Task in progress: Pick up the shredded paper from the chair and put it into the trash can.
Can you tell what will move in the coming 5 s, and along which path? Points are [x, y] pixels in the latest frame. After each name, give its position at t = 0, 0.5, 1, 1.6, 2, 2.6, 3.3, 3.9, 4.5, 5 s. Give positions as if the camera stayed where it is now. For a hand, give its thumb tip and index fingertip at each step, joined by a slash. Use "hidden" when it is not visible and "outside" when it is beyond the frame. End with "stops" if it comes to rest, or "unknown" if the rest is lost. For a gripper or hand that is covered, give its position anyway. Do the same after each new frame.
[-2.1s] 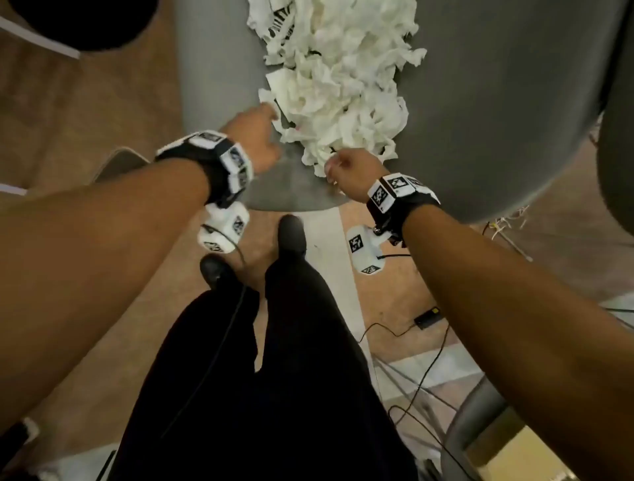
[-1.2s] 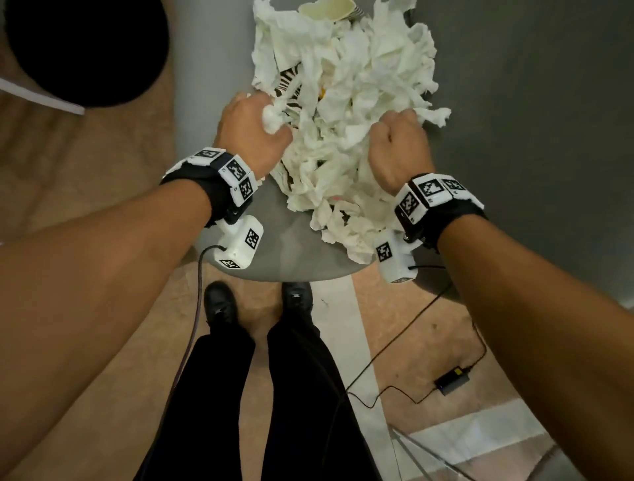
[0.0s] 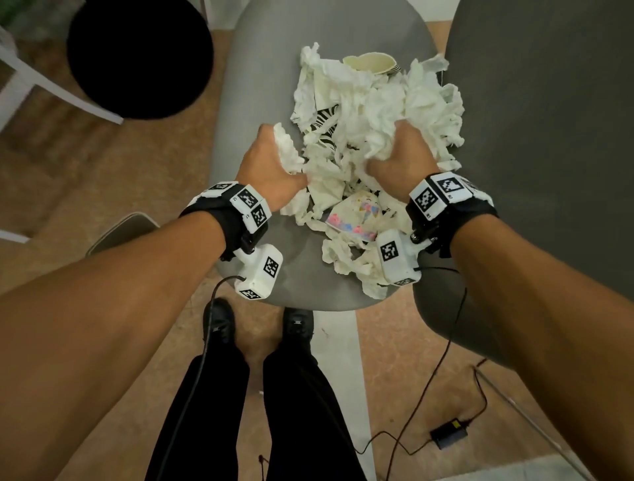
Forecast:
wad of white shredded paper: [288, 152] [283, 149] [253, 168] [120, 247] [117, 267] [147, 275] hidden hidden hidden hidden
long bunch of white shredded paper: [380, 129] [375, 100] [331, 123] [93, 208] [98, 227] [144, 257] hidden hidden hidden hidden
small wad of white shredded paper: hidden hidden hidden hidden hidden hidden hidden [365, 158] [306, 154] [291, 182]
left hand: [307, 173]/[286, 149] [294, 157]/[277, 146] [255, 168]/[253, 189] [97, 239]/[113, 242] [111, 278]/[97, 265] [125, 280]/[119, 266] [191, 190]/[199, 175] [356, 162]/[360, 156] [301, 161]/[301, 168] [290, 192]/[292, 171]
right hand: [362, 160]/[384, 135] [342, 111]/[375, 80] [320, 129]/[322, 133] [62, 187]/[90, 197] [98, 244]/[98, 220] [151, 266]/[160, 253] [225, 182]/[224, 177] [409, 162]/[444, 128] [411, 135]/[418, 145] [362, 183]/[370, 162]

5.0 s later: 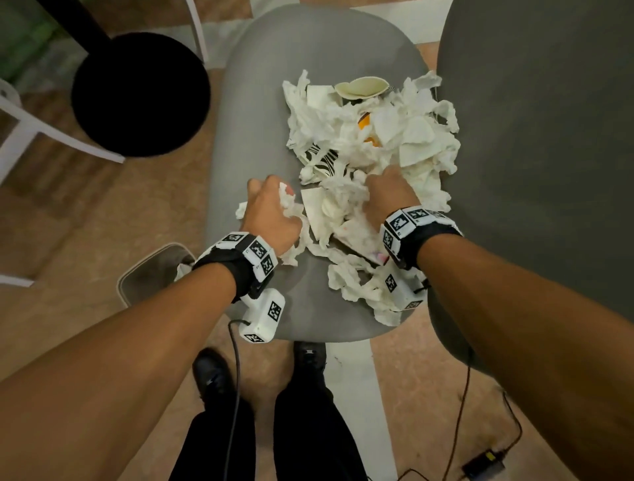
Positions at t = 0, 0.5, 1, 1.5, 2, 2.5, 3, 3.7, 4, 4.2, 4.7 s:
small wad of white shredded paper: [290, 208] [251, 214] [240, 213] [183, 243] [110, 295] [156, 293] hidden hidden hidden hidden hidden
small wad of white shredded paper: [355, 186] [301, 166] [274, 170] [213, 204] [131, 287] [164, 283] hidden hidden hidden hidden hidden
handful of white paper strips: hidden hidden hidden hidden [262, 201] [262, 201] [262, 201] [262, 201] [298, 207] [295, 210] [318, 230]
bunch of white paper strips: hidden hidden hidden hidden hidden hidden hidden [360, 283] [360, 283] [360, 283] [369, 246]
left hand: [290, 219]/[291, 197] [248, 207]/[240, 197] [240, 223]/[238, 226] [197, 247]/[192, 249] [110, 279]/[121, 312] [145, 302]/[139, 285] [141, 255]/[153, 248] [286, 228]/[307, 215] [347, 277]/[336, 239] [308, 274]/[317, 258] [306, 229]/[314, 231]
right hand: [365, 204]/[371, 181] [303, 170]/[314, 155] [281, 181]/[299, 187] [215, 207]/[228, 217] [126, 256]/[125, 280] [159, 295]/[160, 268] [134, 258]/[143, 260] [363, 285]/[351, 219] [371, 274]/[367, 213] [386, 312]/[363, 241] [384, 217]/[364, 218]

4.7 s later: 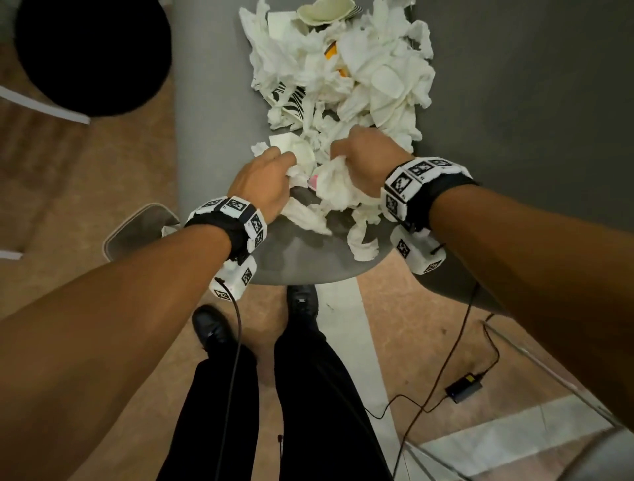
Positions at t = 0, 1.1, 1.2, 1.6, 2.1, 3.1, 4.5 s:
handful of white paper strips: [290, 176] [228, 173] [215, 176] [171, 180] [165, 196] [102, 226] hidden
bunch of white paper strips: [337, 184] [252, 175] [244, 182] [204, 194] [195, 187] [97, 236] hidden
left hand: [276, 175]/[285, 176] [213, 176]/[212, 168] [206, 178]/[202, 168] [177, 192]/[171, 186] [152, 201]/[145, 189] [96, 226]/[113, 241] [290, 125]/[292, 92]
right hand: [353, 155]/[334, 159] [281, 134]/[264, 146] [263, 133]/[263, 147] [222, 179]/[225, 168] [193, 189]/[214, 151] [81, 176]/[99, 191] [361, 107]/[369, 81]

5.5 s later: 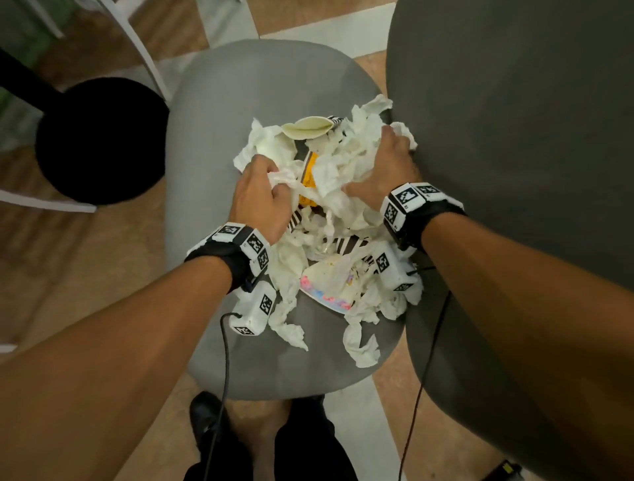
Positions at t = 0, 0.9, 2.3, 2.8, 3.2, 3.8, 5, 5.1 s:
clump of white shredded paper: [282, 177] [229, 250] [81, 348] [95, 357] [110, 351] hidden hidden hidden
clump of white shredded paper: [345, 177] [280, 248] [125, 345] [128, 355] [134, 359] hidden hidden hidden
crushed orange paper cup: [309, 177] [309, 177] [309, 177] [309, 177] [309, 177] [309, 177] [298, 182] [295, 184]
crushed white paper cup: hidden hidden hidden hidden hidden hidden [367, 169] [354, 160]
left hand: [277, 185]/[276, 172] [214, 259]/[210, 243] [87, 331]/[95, 357] [105, 356]/[105, 353] [107, 359]/[117, 352] [242, 282]/[238, 251] [298, 202]/[296, 181] [294, 202]/[289, 179]
right hand: [346, 184]/[380, 141] [308, 269]/[300, 241] [96, 310]/[118, 334] [110, 349]/[132, 334] [133, 347]/[140, 351] [280, 233]/[267, 234] [349, 182]/[363, 163] [341, 176]/[356, 151]

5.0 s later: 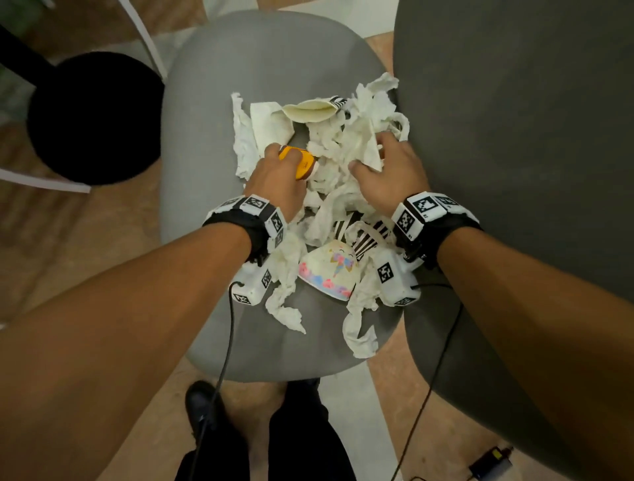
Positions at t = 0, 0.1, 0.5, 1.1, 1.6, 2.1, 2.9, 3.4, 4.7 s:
crushed orange paper cup: [299, 162] [295, 163] [198, 202] [94, 351] hidden hidden hidden hidden hidden
crushed white paper cup: [371, 149] [358, 139] [236, 163] [126, 321] hidden hidden hidden hidden hidden
tangle of white shredded paper: hidden hidden hidden hidden hidden [318, 172] [315, 146] [300, 150] [140, 324]
tangle of white shredded paper: [376, 104] [376, 104] [376, 104] [376, 104] [376, 104] [376, 104] [366, 124] [358, 132] [154, 276]
left hand: [298, 182]/[297, 161] [294, 182]/[289, 158] [209, 218]/[200, 199] [108, 350]/[100, 341] [93, 308]/[105, 303] [309, 216]/[311, 188] [312, 161]/[298, 172] [299, 170]/[290, 169] [100, 284]/[124, 301]
right hand: [352, 161]/[367, 143] [343, 154]/[361, 129] [223, 181]/[238, 159] [127, 338]/[135, 310] [101, 317]/[103, 318] [332, 195]/[340, 166] [343, 179]/[372, 121] [343, 117]/[357, 141] [133, 290]/[136, 302]

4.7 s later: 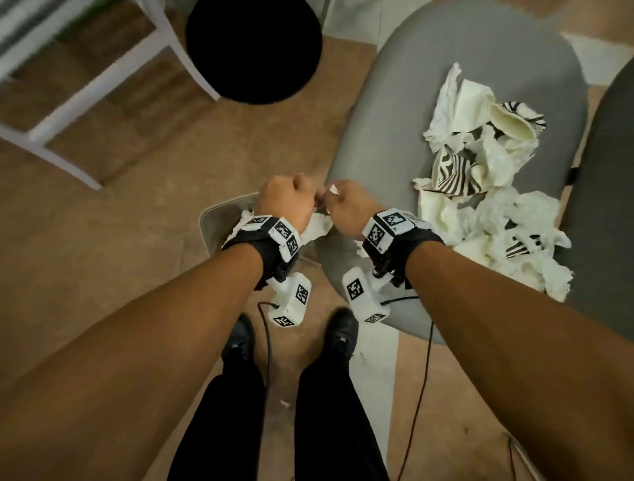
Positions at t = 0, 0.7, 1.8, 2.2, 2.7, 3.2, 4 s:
tangle of white shredded paper: [313, 226] [227, 231] hidden hidden hidden hidden hidden
tangle of white shredded paper: [335, 191] [237, 230] hidden hidden hidden hidden hidden
flattened zebra-striped paper cup: [454, 173] hidden [456, 178] [450, 162] [405, 157] [219, 222] hidden
zebra-striped paper cup with cream inside: [516, 120] [516, 120] [516, 120] [502, 122] [435, 130] [246, 207] hidden
left hand: [299, 176]/[302, 200] [221, 245]/[221, 227] [459, 204]/[454, 164] [429, 170]/[439, 161] [396, 167]/[394, 162] [214, 233]/[210, 220] [317, 173]/[327, 171]
right hand: [326, 193]/[318, 206] [237, 235]/[252, 222] [535, 136]/[559, 119] [509, 127]/[521, 109] [435, 134]/[458, 114] [233, 213]/[261, 198] [359, 178]/[354, 175]

